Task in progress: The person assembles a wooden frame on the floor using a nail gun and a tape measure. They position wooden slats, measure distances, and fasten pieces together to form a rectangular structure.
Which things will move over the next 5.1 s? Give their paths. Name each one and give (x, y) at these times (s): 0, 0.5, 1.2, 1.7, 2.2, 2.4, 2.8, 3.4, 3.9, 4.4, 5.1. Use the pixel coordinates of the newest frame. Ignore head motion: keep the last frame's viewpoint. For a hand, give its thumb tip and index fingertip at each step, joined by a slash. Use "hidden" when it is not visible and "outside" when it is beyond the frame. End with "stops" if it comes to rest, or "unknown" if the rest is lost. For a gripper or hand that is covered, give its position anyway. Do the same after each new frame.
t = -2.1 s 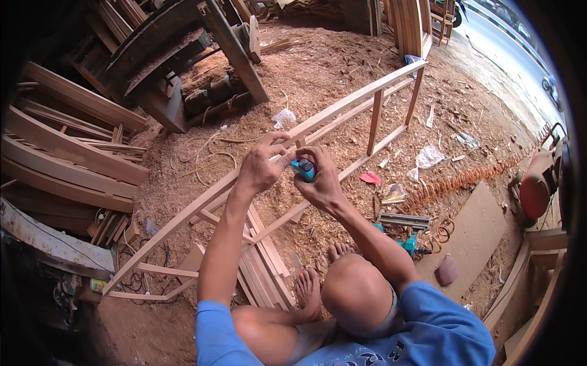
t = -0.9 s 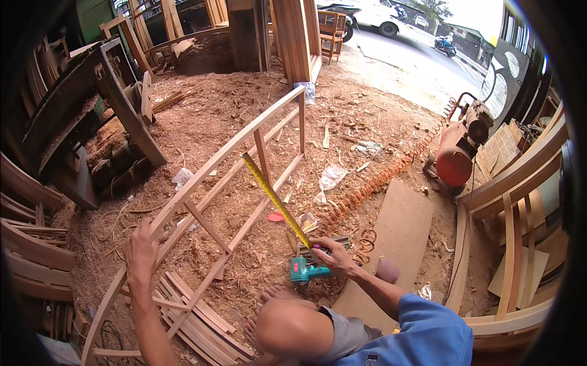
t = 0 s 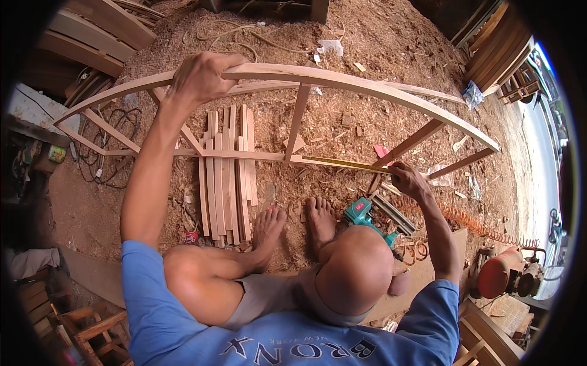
pink and blue tape measure: (394, 171) (389, 189) (445, 176) (435, 194) (419, 177) (415, 175) (410, 173) (403, 175) (401, 175) (401, 176) (480, 125)
left hand: (231, 75)/(242, 67) (284, 108)/(287, 98) (288, 103)/(278, 98) (301, 95)/(299, 65) (296, 82)/(297, 64) (292, 74)/(297, 59) (290, 66)/(295, 52) (277, 62)/(289, 50) (279, 62)/(291, 49) (281, 62)/(291, 49) (295, 69)/(299, 55)
right hand: (394, 176)/(388, 170) (386, 190)/(381, 183) (434, 178)/(435, 166) (432, 198)/(432, 190) (417, 178)/(416, 175) (415, 175)/(413, 171) (408, 177)/(407, 170) (397, 179)/(397, 172) (395, 181)/(396, 173) (395, 178)/(396, 173) (476, 128)/(478, 117)

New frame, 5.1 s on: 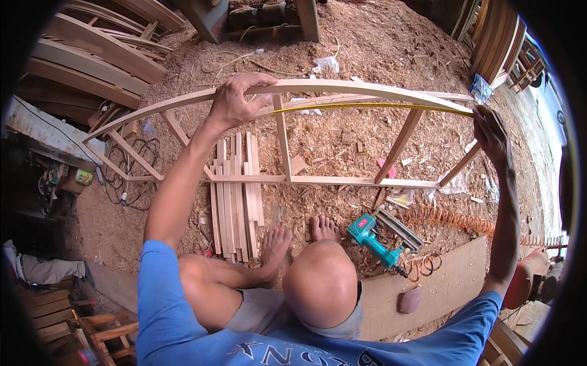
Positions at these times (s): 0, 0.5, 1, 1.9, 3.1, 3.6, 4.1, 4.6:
pink and blue tape measure: (479, 119) (473, 117) (470, 119) (466, 126) (464, 123) (465, 123) (463, 122) (461, 120)
left hand: (271, 98)/(274, 84) (285, 103)/(281, 77) (290, 100)/(283, 76) (277, 97)/(274, 95) (275, 95)/(271, 91) (266, 103)/(279, 87) (271, 96)/(281, 76) (269, 101)/(277, 80)
right hand: (476, 124)/(474, 111) (472, 120)/(469, 110) (464, 121)/(460, 112) (456, 126)/(455, 120) (455, 123)/(452, 117) (456, 125)/(454, 117) (452, 120)/(450, 115) (452, 120)/(450, 114)

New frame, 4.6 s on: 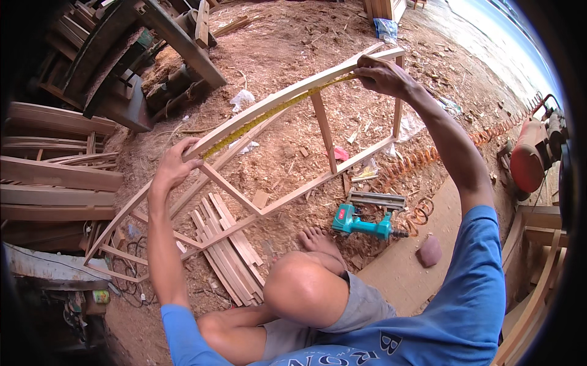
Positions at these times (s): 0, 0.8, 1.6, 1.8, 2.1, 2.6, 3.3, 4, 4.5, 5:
pink and blue tape measure: (362, 73) (364, 74) (364, 75) (364, 75) (364, 75) (364, 74) (372, 81) (375, 145) (369, 152) (366, 156)
left hand: (200, 164)/(198, 143) (201, 161)/(197, 145) (202, 162)/(198, 141) (203, 161)/(199, 142) (203, 159)/(202, 142) (201, 157)/(201, 139) (200, 154)/(201, 137) (202, 153)/(203, 137) (200, 152)/(199, 136) (198, 155)/(198, 138)
right hand: (359, 78)/(354, 74) (359, 78)/(354, 75) (364, 81)/(356, 74) (364, 80)/(357, 75) (363, 80)/(357, 76) (361, 78)/(356, 75) (370, 85)/(365, 81) (372, 147)/(368, 146) (367, 154)/(365, 154) (363, 161)/(362, 157)

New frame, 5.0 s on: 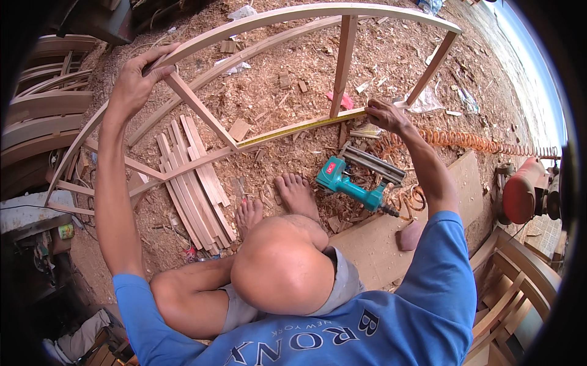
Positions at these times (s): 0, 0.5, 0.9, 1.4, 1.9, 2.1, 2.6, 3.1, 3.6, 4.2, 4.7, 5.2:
ladder-like wooden frame: (202, 110) (202, 113) (197, 117) (194, 120) (195, 123) (193, 123) (192, 128) (193, 137) stops
pink and blue tape measure: (371, 112) (379, 122) (304, 167) (285, 172) (288, 171) stops
teal pneumatic nail gun: (351, 180) (351, 180) (351, 180) (351, 180) (351, 180) (351, 180) (357, 167) (129, 26) (85, 79) (91, 81) (80, 67) (91, 70)
left hand: (171, 67)/(177, 47) (172, 73)/(177, 49) (179, 75)/(188, 50) (183, 81)/(186, 53) (182, 87)/(184, 60) (180, 90)/(182, 61) (181, 91)/(179, 56) (185, 101)/(179, 58) (183, 103)/(166, 62) (189, 102)/(175, 61) (188, 103)/(150, 41) (188, 105)/(156, 46)
right hand: (367, 116)/(367, 112) (374, 123)/(372, 123) (303, 169)/(301, 167) (287, 184)/(284, 176) (280, 172)/(280, 162) (329, 175)/(332, 161) (374, 177)/(373, 161) (323, 53)/(343, 23) (143, 61)/(171, 45) (147, 63)/(176, 47) (140, 40)/(169, 26) (150, 52)/(176, 36)

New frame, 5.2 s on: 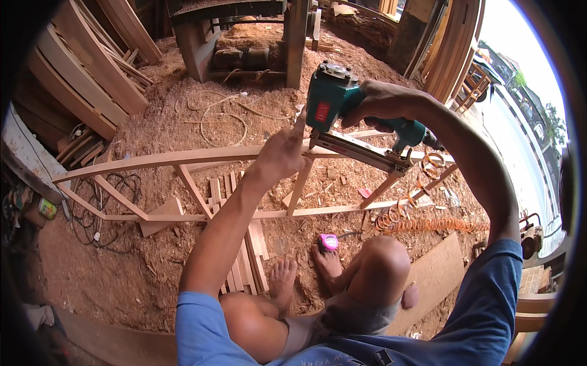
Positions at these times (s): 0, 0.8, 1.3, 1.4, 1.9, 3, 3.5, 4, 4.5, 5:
ladder-like wooden frame: (300, 185) (295, 180) (289, 183) (292, 185) (300, 193) (381, 171) (381, 170) (385, 168) (388, 170) (378, 168)
pink and blue tape measure: (328, 242) (328, 242) (328, 242) (328, 242) (328, 242) (327, 241) (345, 212) (317, 164) (325, 160) (396, 203)
teal pneumatic nail gun: (353, 113) (484, 195) (388, 252) stops
left hand: (305, 163)/(303, 111) (219, 154)/(220, 141) (182, 159)/(189, 140) (174, 163)/(182, 143) (145, 186)/(151, 167) (271, 151)/(266, 138) (296, 154)/(298, 149) (298, 158)/(296, 144) (316, 155)/(301, 149) (307, 150)/(291, 150)
right hand: (346, 123)/(349, 121) (481, 193)/(483, 186) (384, 261)/(387, 245) (382, 267)/(386, 249) (324, 221)/(324, 193) (329, 241)/(333, 222) (342, 214)/(333, 203) (304, 173)/(306, 141) (309, 169)/(308, 137) (392, 211)/(388, 197)

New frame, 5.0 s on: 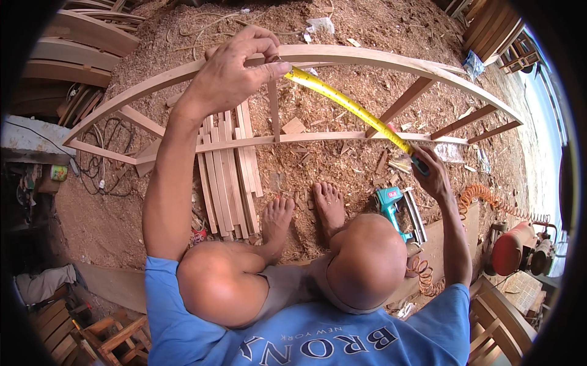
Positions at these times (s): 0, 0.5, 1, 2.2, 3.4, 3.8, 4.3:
ladder-like wooden frame: (400, 106) (397, 102) (391, 97) (398, 92) (393, 99) (392, 94) (394, 94)
pink and blue tape measure: (419, 163) (438, 157) (418, 146) (404, 143) (468, 85) (469, 82) (474, 79)
left hand: (288, 70)/(268, 70) (272, 55)/(272, 35) (253, 47)/(265, 39) (267, 46)/(261, 28) (278, 57)/(276, 31) (282, 43)/(275, 29) (273, 43)/(268, 34)
right hand: (415, 162)/(412, 144) (437, 162)/(431, 151) (418, 149)/(411, 139) (402, 148)/(396, 138) (466, 88)/(462, 74) (460, 84)/(456, 69) (460, 78)/(455, 67)

